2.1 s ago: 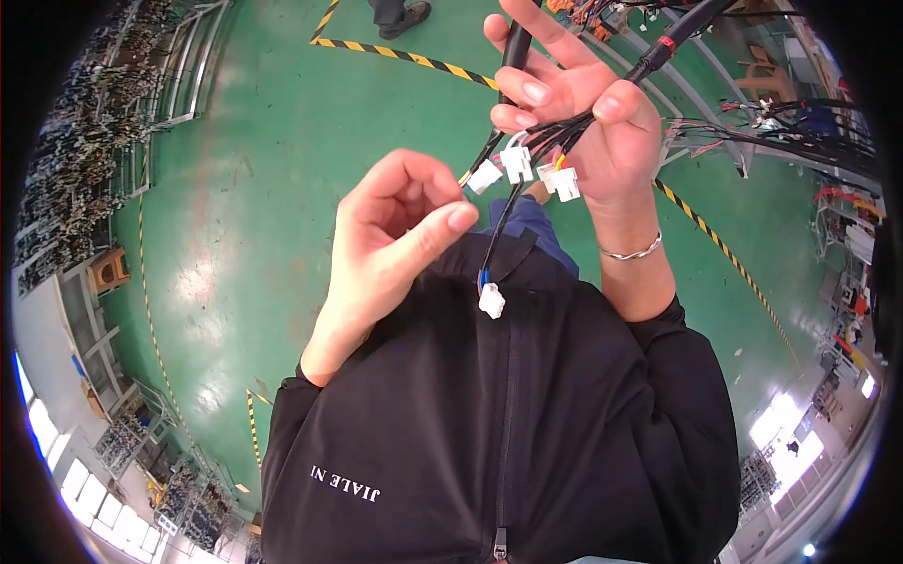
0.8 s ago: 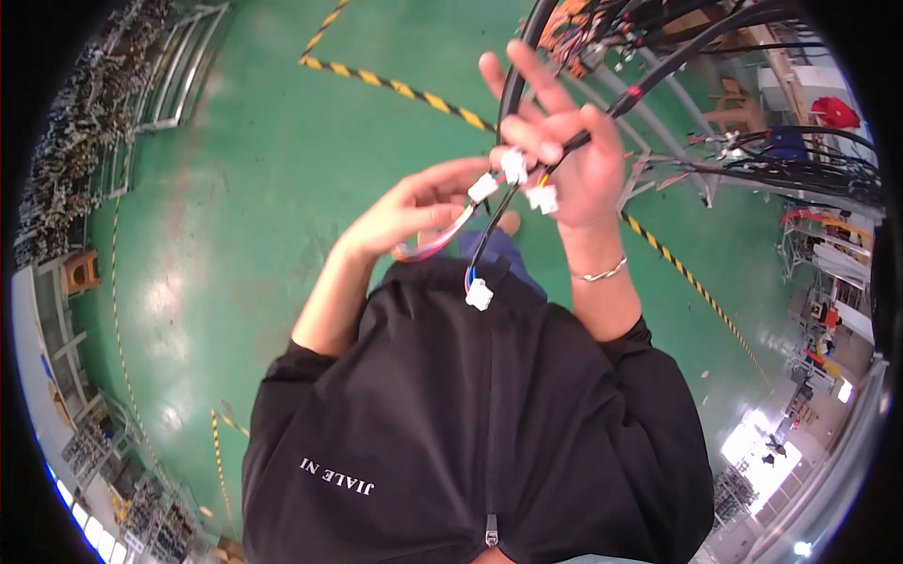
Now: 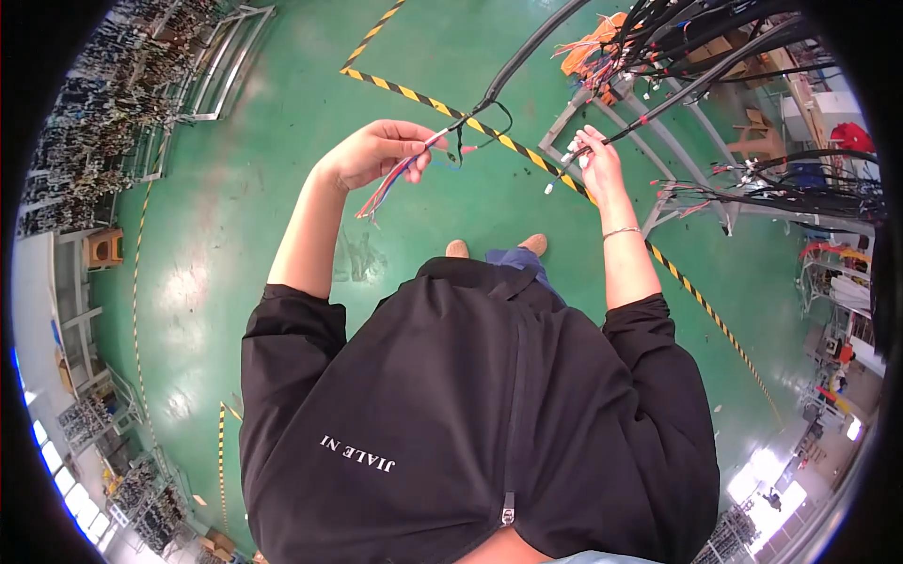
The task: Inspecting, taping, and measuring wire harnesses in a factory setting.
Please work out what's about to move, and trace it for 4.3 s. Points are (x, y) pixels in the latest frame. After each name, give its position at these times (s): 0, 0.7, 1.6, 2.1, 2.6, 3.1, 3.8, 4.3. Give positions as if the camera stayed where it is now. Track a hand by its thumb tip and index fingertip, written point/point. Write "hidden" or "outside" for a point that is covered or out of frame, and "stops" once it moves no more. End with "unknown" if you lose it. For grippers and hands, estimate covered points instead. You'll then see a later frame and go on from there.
black wire harness with white connectors: (501, 82) outside outside outside (521, 34) (495, 79) (504, 146) (501, 151)
long steel ruler: hidden hidden hidden hidden (617, 158) (529, 177) (511, 268) (506, 284)
left hand: (425, 145)/(444, 145) (431, 127)/(437, 122) (445, 110)/(448, 118) (461, 100)/(467, 97) (460, 75)/(467, 83) (457, 89)/(480, 100) (473, 136)/(513, 156) (477, 152)/(519, 168)

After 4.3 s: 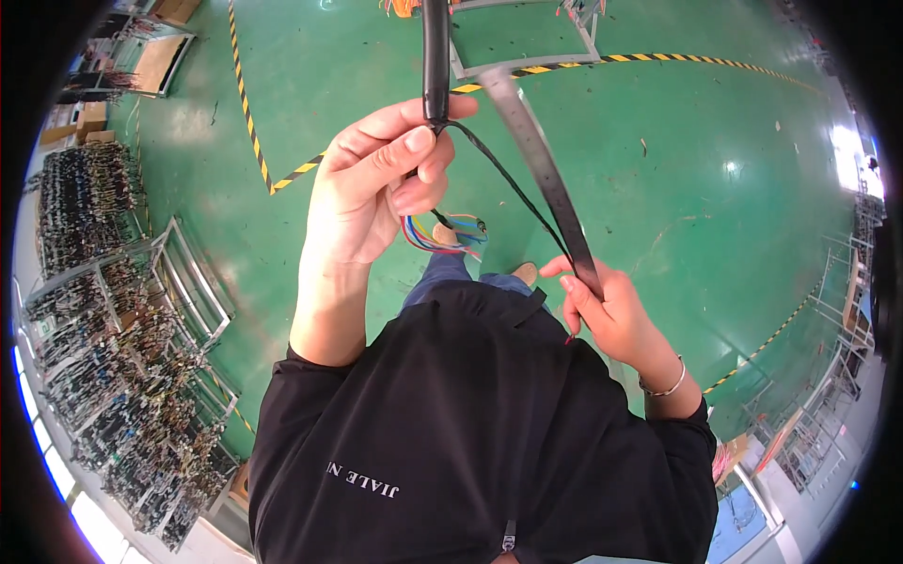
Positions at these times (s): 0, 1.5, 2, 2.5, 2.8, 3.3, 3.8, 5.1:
black wire harness with white connectors: (436, 113) (482, 125) (500, 127) (596, 150) (595, 154) (591, 143) (540, 114) (593, 76)
long steel ruler: (559, 204) (578, 260) (621, 306) (638, 322) (641, 330) (643, 330) (636, 312) (610, 274)
left hand: (421, 134)/(466, 108) (485, 140)/(498, 152) (421, 73)/(431, 97) (434, 54)/(438, 77) (415, 58)/(426, 80) (416, 56)/(426, 71) (419, 76)/(431, 85) (594, 151)/(604, 120)
right hand: (570, 278)/(551, 281) (604, 322)/(588, 316) (635, 368)/(608, 365) (656, 390)/(631, 384) (659, 396)/(624, 386) (659, 395)/(625, 383) (657, 386)/(619, 365) (625, 326)/(618, 295)

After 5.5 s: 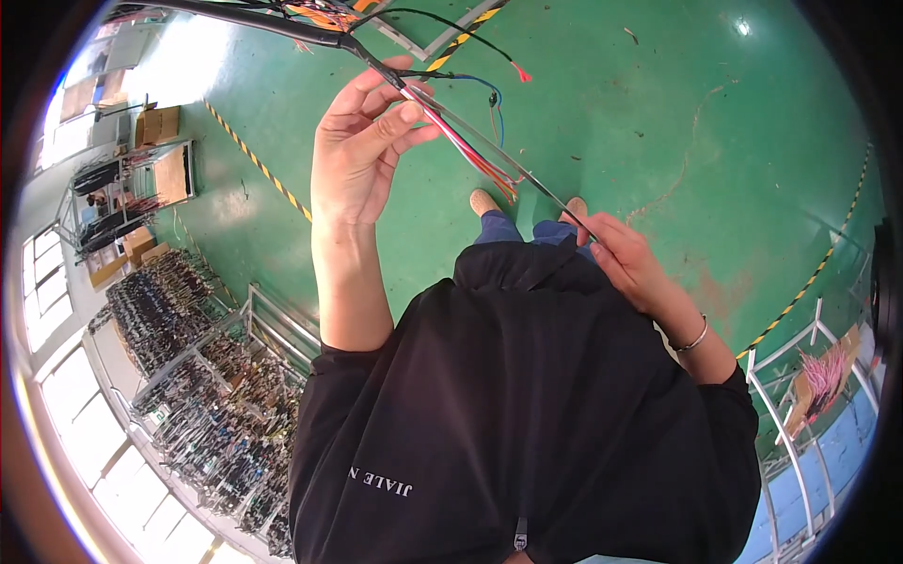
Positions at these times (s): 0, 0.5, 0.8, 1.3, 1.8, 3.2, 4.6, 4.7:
black wire harness with white connectors: (353, 47) (342, 51) (343, 58) (371, 47) (396, 45) (488, 105) (493, 93) (493, 86)
long steel ruler: (550, 196) (547, 196) (549, 200) (565, 203) (586, 214) (626, 256) (630, 250) (630, 246)
left hand: (408, 105)/(404, 61) (410, 109)/(416, 85) (403, 111)/(417, 95) (432, 102)/(442, 88) (452, 93)/(460, 83) (421, 82)/(428, 75) (417, 67)/(425, 62) (417, 65)/(424, 61)
right hand: (598, 244)/(570, 214) (598, 242)/(567, 214) (599, 247)/(566, 226) (599, 264)/(573, 216) (598, 262)/(550, 193) (658, 297)/(570, 265) (622, 283)/(602, 296) (623, 281)/(602, 294)

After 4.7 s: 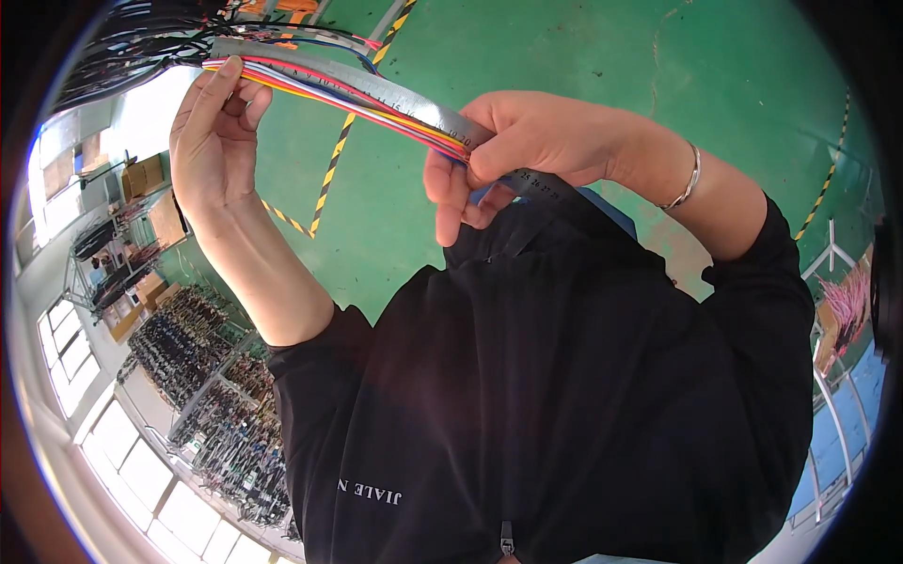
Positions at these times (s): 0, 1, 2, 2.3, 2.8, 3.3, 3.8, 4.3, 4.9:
long steel ruler: (466, 135) (487, 12) hidden hidden hidden hidden hidden hidden hidden
right hand: (474, 180)/(447, 202) (505, 32)/(501, 43) unknown

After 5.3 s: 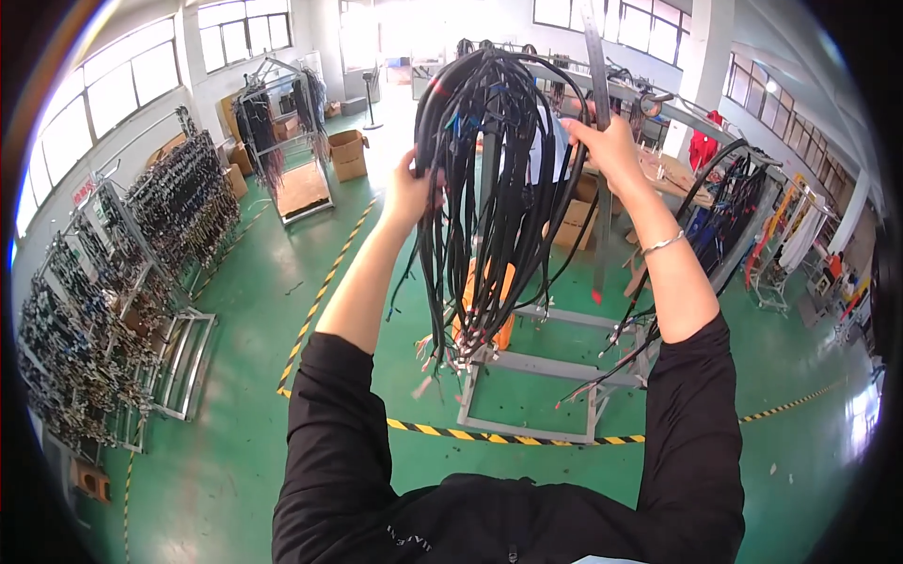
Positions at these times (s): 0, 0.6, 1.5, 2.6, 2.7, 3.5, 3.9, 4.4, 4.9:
long steel ruler: (602, 120) (540, 294) (522, 437) (532, 503) (532, 501) (525, 513) stops
black wire harness with white connectors: (501, 56) (415, 307) (432, 420) (493, 520) (493, 519) (493, 527) (492, 531) (487, 535) (504, 528)
left hand: (439, 167)/(429, 149) (423, 357)/(421, 346) (427, 448)/(433, 440) (456, 549)/(464, 535) (454, 550)/(463, 535) (450, 559)/(456, 545) (449, 553)/(457, 538) (458, 551)/(463, 537) (426, 539)/(431, 526)
right hand: (566, 116)/(567, 115) (513, 300)/(515, 300) (496, 445)/(494, 438) (513, 505)/(498, 495) (512, 505)/(497, 494) (506, 518)/(486, 509) (502, 513)/(485, 507) (503, 507)/(483, 503) (523, 488)/(503, 486)

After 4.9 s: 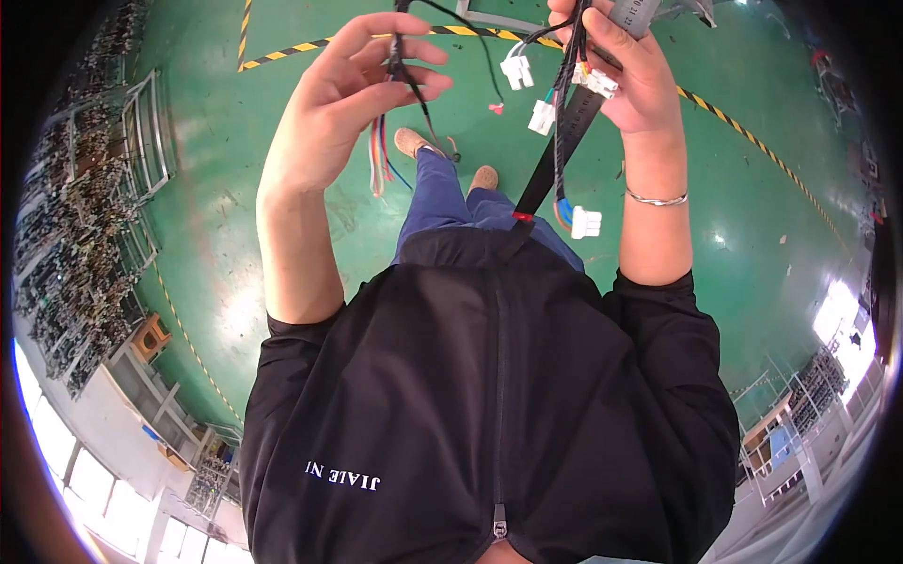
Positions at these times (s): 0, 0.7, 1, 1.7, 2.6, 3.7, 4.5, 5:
long steel ruler: (600, 63) (581, 78) (587, 89) (592, 114) (568, 88) (523, 118) (533, 160) (537, 184)
black wire harness with white connectors: (570, 56) (562, 57) (524, 51) (388, 44) (385, 40) (394, 19) (380, 32) (382, 49)
left hand: (403, 97)/(401, 45) (386, 85)/(386, 28) (380, 82)/(384, 28) (377, 87)/(393, 35) (372, 94)/(390, 65) (365, 44)/(409, 34) (348, 40)/(401, 29) (353, 53)/(401, 46)
right hand: (592, 6)/(550, 3) (599, 7)/(560, 2) (548, 16)/(530, 26) outside/(554, 28) (508, 3)/(542, 23) (519, 162)/(521, 166) (549, 211)/(539, 218) (573, 235)/(550, 234)

